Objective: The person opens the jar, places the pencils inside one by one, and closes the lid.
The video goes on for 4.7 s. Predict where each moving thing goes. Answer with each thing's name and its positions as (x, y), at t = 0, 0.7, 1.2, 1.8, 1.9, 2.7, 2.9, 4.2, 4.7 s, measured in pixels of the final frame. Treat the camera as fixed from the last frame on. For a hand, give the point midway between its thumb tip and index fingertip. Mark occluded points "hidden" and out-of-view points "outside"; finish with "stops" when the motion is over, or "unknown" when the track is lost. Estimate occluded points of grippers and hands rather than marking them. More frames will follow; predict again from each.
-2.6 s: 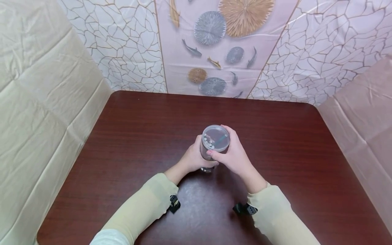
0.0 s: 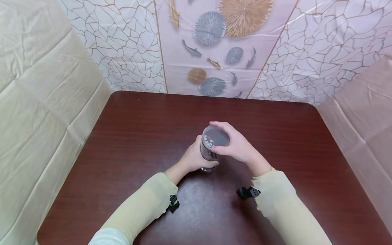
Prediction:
right hand: (215, 135) (228, 135) (214, 135) (218, 133) (218, 134) (216, 135) (220, 134) (219, 134) (214, 135)

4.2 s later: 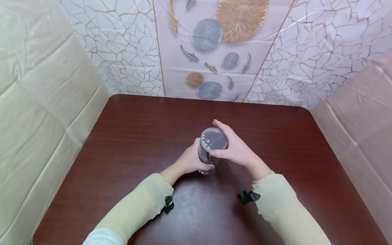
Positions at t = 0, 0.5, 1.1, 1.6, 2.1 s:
right hand: (216, 136) (211, 137) (217, 138) (215, 146) (213, 151)

